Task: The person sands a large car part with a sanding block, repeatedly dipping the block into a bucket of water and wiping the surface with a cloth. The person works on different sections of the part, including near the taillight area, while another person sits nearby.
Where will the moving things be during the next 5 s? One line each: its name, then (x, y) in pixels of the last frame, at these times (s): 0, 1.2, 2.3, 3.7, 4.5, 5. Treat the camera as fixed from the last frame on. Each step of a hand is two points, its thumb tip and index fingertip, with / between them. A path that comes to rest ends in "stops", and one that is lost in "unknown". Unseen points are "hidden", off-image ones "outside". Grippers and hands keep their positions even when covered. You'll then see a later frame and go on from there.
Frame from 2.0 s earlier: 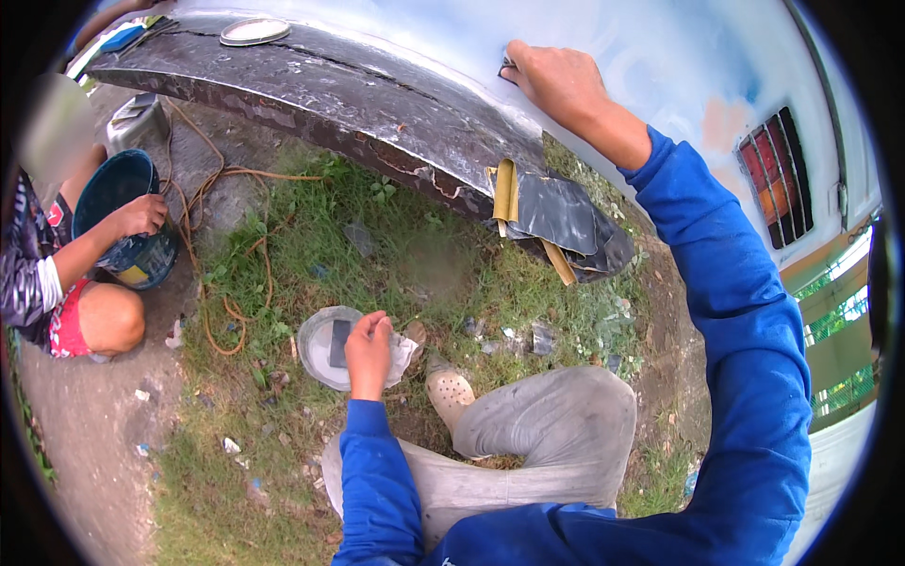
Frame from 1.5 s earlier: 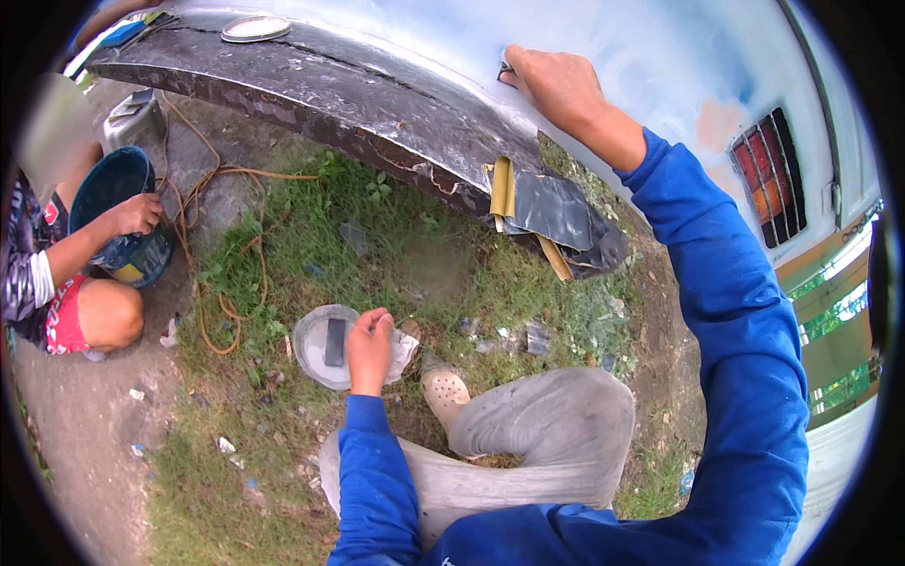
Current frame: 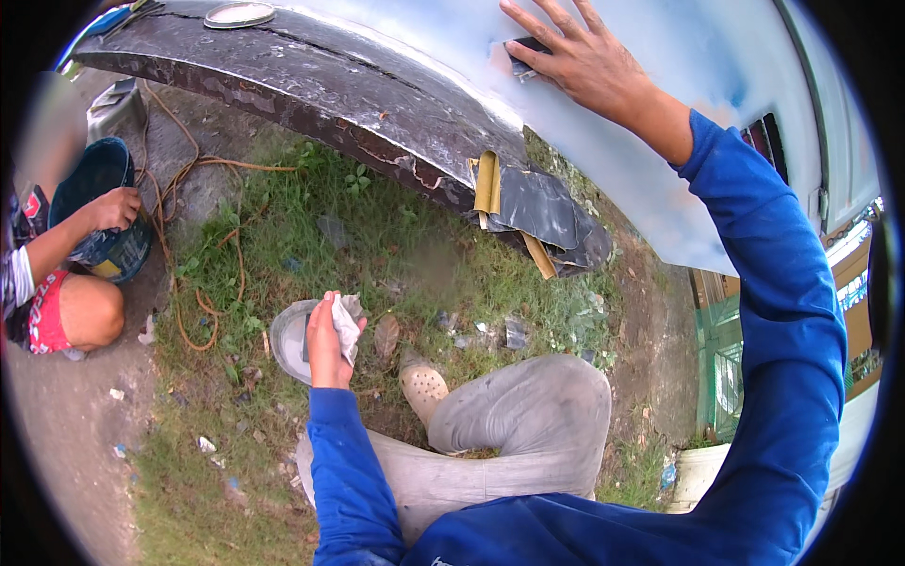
dark sandpaper sanding block: (526, 52) (514, 52) (488, 27) hidden (348, 312) (346, 307)
white cloth: (346, 324) (341, 321) (339, 334) (279, 369) (351, 363) (350, 364)
left hand: (323, 296)/(339, 293) (321, 298)/(334, 296) (323, 305)/(330, 310) (256, 348)/(260, 336) (341, 326)/(346, 319) (331, 335)/(332, 317)
right hand: (541, 62)/(510, 39) (517, 68)/(499, 36) (508, 60)/(483, 29) (308, 344)/(304, 339) (354, 314)/(345, 305) (354, 299)/(361, 287)

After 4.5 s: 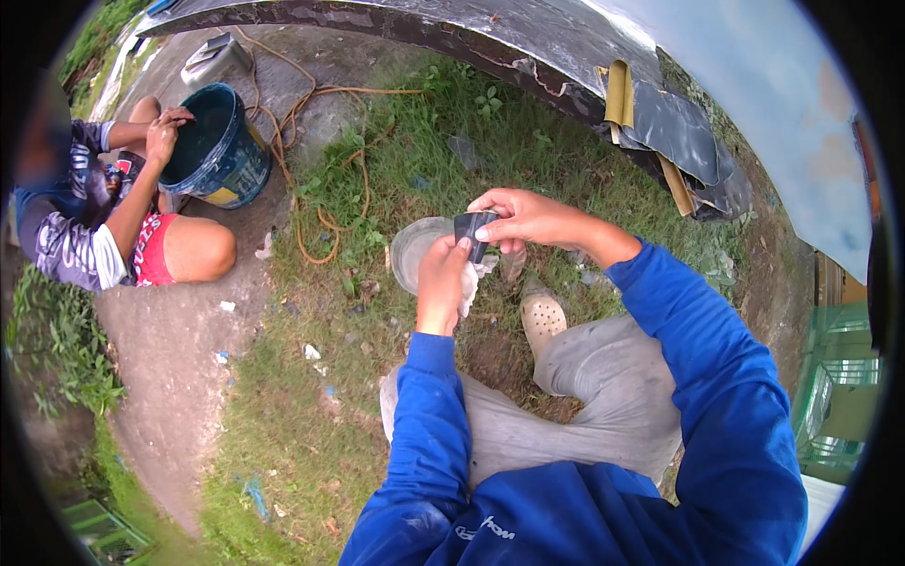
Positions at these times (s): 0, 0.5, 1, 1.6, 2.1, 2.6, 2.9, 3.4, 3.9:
dark sandpaper sanding block: (474, 231) (473, 226) (467, 225) (494, 243) (488, 238) (491, 246) (420, 278) (556, 257) outside
white cloth: (470, 283) (467, 284) (474, 282) (470, 290) (476, 288) (471, 293) (387, 286) (414, 267) (452, 258)
left hand: (465, 244)/(471, 238) (454, 252)/(457, 235) (466, 245)/(472, 238) (474, 248)/(480, 248) (474, 247)/(479, 249) (471, 249)/(472, 249) (364, 258)/(365, 253) (391, 242)/(397, 236) (424, 227)/(429, 221)
right hand: (479, 232)/(471, 223) (482, 219)/(490, 208) (476, 217)/(479, 218) (493, 236)/(494, 233) (493, 233)/(487, 221) (490, 257)/(483, 247) (435, 259)/(425, 256) (563, 269)/(563, 259) (670, 1)/(683, 6)

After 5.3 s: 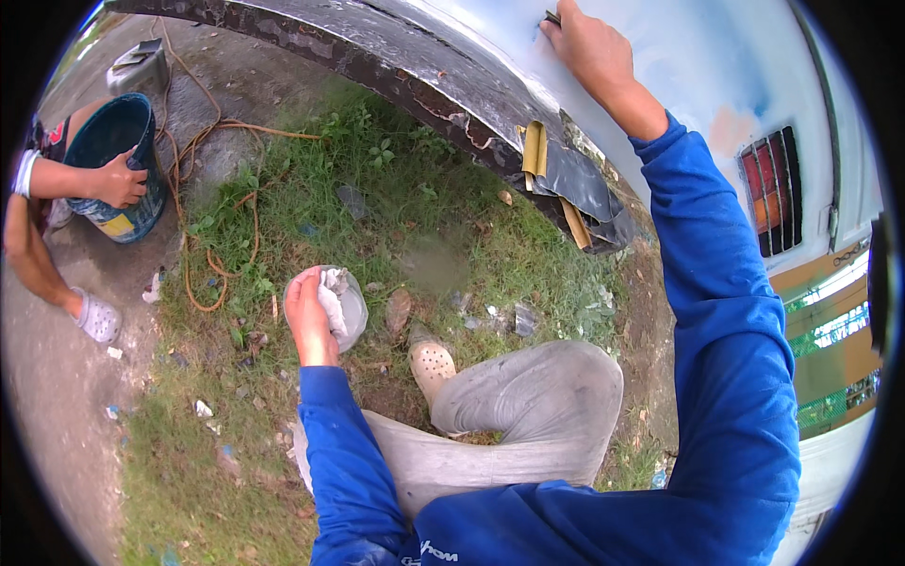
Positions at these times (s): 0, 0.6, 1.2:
dark sandpaper sanding block: (552, 18) (547, 22) (537, 43)

